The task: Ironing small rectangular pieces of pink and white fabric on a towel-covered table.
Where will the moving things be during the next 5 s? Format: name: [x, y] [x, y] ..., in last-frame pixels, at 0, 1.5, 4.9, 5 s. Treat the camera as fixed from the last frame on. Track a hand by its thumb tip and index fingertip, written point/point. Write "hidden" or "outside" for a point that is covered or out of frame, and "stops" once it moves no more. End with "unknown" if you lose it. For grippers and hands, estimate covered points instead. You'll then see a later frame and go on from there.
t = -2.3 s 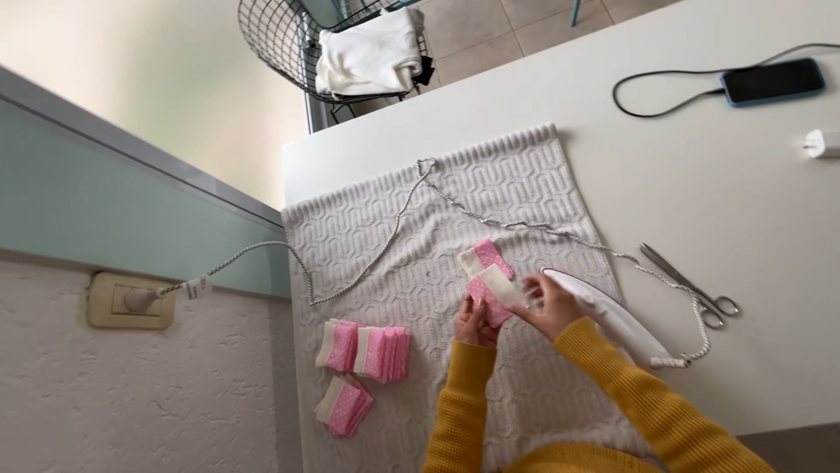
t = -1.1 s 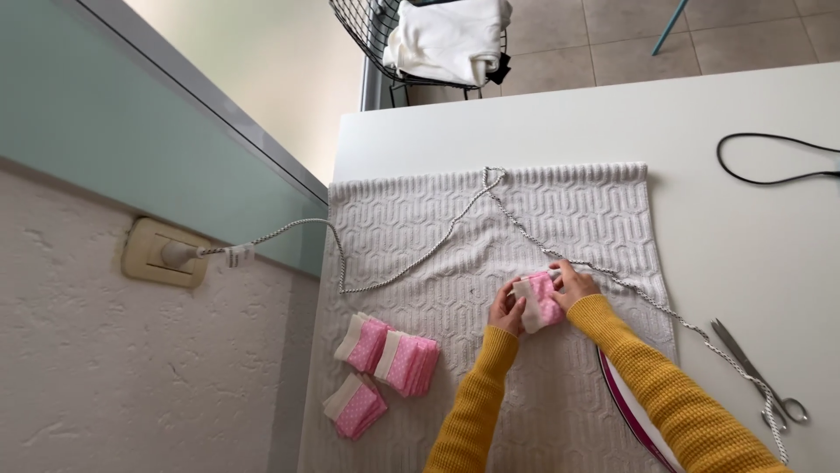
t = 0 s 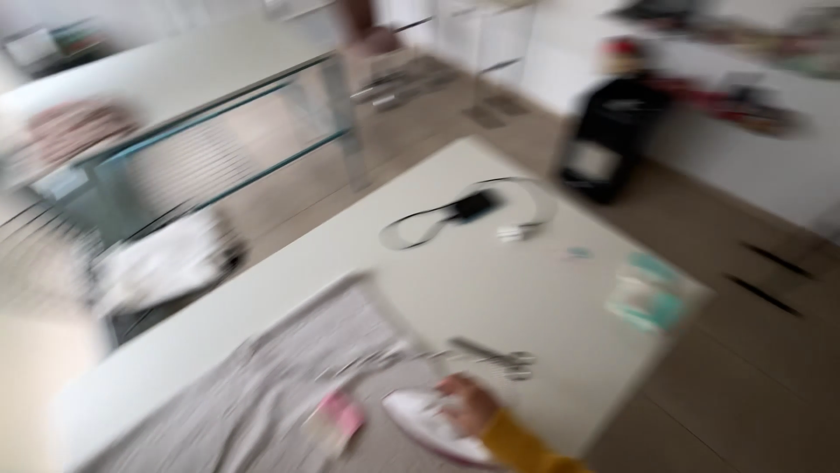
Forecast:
white and magenta iron: [440, 424] [473, 441] [427, 461] outside
left hand: [450, 332]/[448, 318] outside unknown
right hand: [445, 408]/[444, 385] [472, 435]/[481, 409] [433, 461]/[444, 435] [440, 470]/[450, 444]

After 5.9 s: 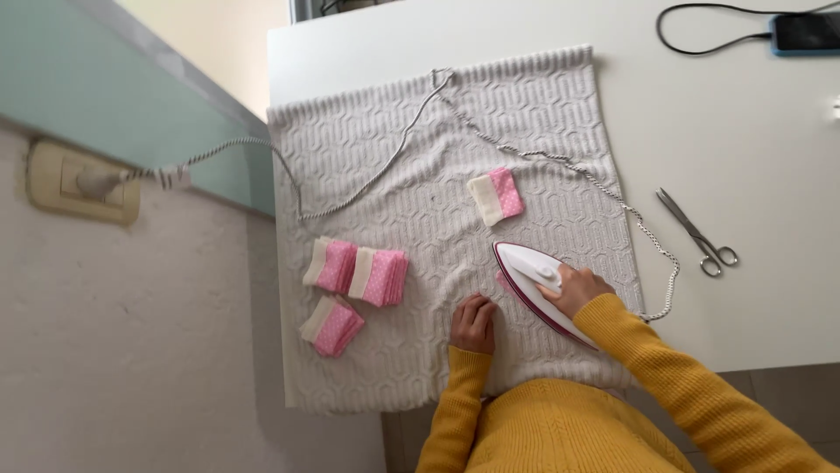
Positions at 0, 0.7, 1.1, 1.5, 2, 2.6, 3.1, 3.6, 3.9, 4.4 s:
white and magenta iron: [545, 289] [545, 286] [557, 284] [587, 271] [602, 280] [553, 297] [519, 307] [511, 307] [515, 311] [515, 302]
pink and white fabric piece: [503, 281] [503, 281] [503, 281] [523, 279] [536, 275] [476, 313] stops
left hand: [488, 312]/[492, 305] [489, 308]/[493, 302] [499, 275]/[500, 264] [511, 259]/[498, 250] [521, 255]/[515, 248] [468, 322]/[473, 318] [457, 338]/[465, 321] [461, 339]/[470, 318] [458, 339]/[465, 318] [460, 323]/[463, 307]
right hand: [537, 284]/[558, 274] [536, 283]/[557, 273] [553, 276]/[578, 264] [578, 264]/[604, 258] [596, 270]/[622, 263] [547, 302]/[565, 280] [513, 306]/[527, 292] [512, 311]/[530, 294] [514, 322]/[532, 304] [518, 310]/[537, 293]

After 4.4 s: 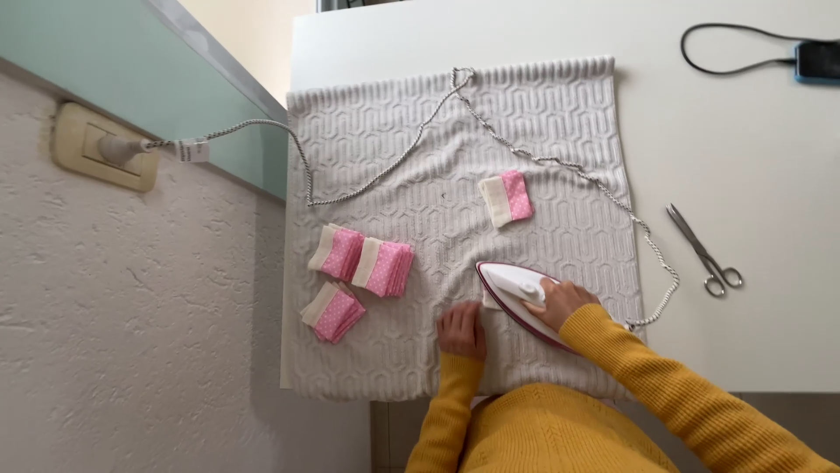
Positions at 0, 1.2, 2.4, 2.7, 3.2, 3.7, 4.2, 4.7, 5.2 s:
white and magenta iron: [528, 301] [605, 287] [612, 294] [614, 287] [616, 289] [619, 292] [560, 305] [546, 298] [543, 299]
pink and white fabric piece: [488, 298] [531, 256] [509, 201] stops
pink and white fabric piece: [382, 267] [382, 267] [382, 267] [382, 267] [391, 271] [569, 272] [578, 261] stops
left hand: [473, 317]/[476, 301] [513, 246]/[512, 230] [541, 212]/[521, 178] [499, 228]/[476, 200] [397, 283]/[390, 268] [521, 274]/[529, 274] [496, 311]/[509, 298] [492, 311]/[501, 301] [488, 309]/[500, 299]
right hand: [531, 308]/[550, 294] [602, 277]/[625, 273] [601, 283]/[626, 276] [607, 282]/[631, 277] [608, 281]/[632, 273] [609, 281]/[637, 278] [556, 305]/[574, 297] [545, 300]/[565, 293] [545, 309]/[566, 298]

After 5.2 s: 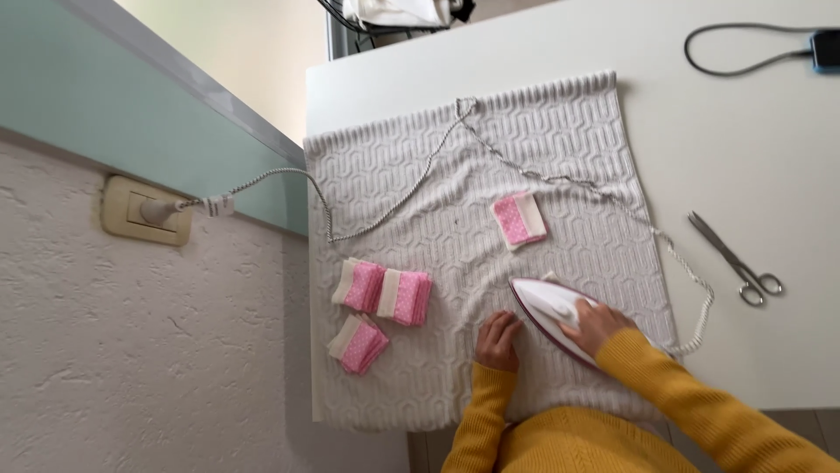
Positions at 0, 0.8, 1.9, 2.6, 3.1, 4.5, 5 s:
white and magenta iron: [562, 319] [565, 322] [586, 319] [562, 313] [565, 318] [618, 297] [614, 296]
pink and white fabric piece: [550, 277] [550, 277] [550, 277] hidden hidden [582, 322] [603, 310]
left hand: [505, 332]/[516, 322] [507, 329]/[516, 319] [510, 331]/[519, 323] [509, 329]/[517, 321] [509, 328]/[517, 321] [536, 295]/[523, 289] [539, 291]/[525, 275]
right hand: [564, 330]/[585, 317] [564, 324]/[583, 311] [577, 311]/[597, 303] [560, 315]/[583, 302] [562, 319]/[583, 305] [610, 287]/[634, 282] [609, 285]/[630, 281]

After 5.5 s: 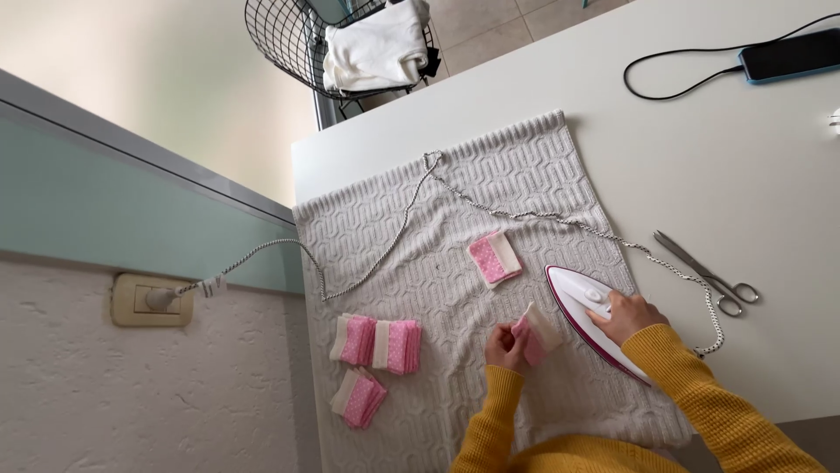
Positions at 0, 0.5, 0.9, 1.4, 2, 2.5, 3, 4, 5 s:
white and magenta iron: [597, 318] [594, 323] [594, 322] [560, 290] [519, 276] [520, 272] [594, 324] [609, 343] [559, 354]
pink and white fabric piece: [534, 334] [499, 264] [498, 259] [492, 256] [475, 267] stops
pink and white fabric piece: [395, 346] [395, 346] [395, 346] [395, 346] [395, 346] [395, 346] [407, 348] [546, 348] [524, 328]
left hand: [526, 331]/[522, 330] [480, 256]/[484, 252] [473, 249]/[469, 242] [477, 255]/[470, 252] [472, 255]/[464, 252] [472, 282]/[472, 275] [419, 346]/[407, 345] [541, 374]/[548, 363] [497, 387]/[492, 382]
right hand: [591, 313]/[611, 304] [589, 315]/[607, 307] [589, 314]/[610, 307] [553, 288]/[576, 277] [509, 271]/[530, 261] [506, 263]/[525, 260] [578, 312]/[596, 295] [602, 352]/[622, 327] [557, 375]/[569, 352]

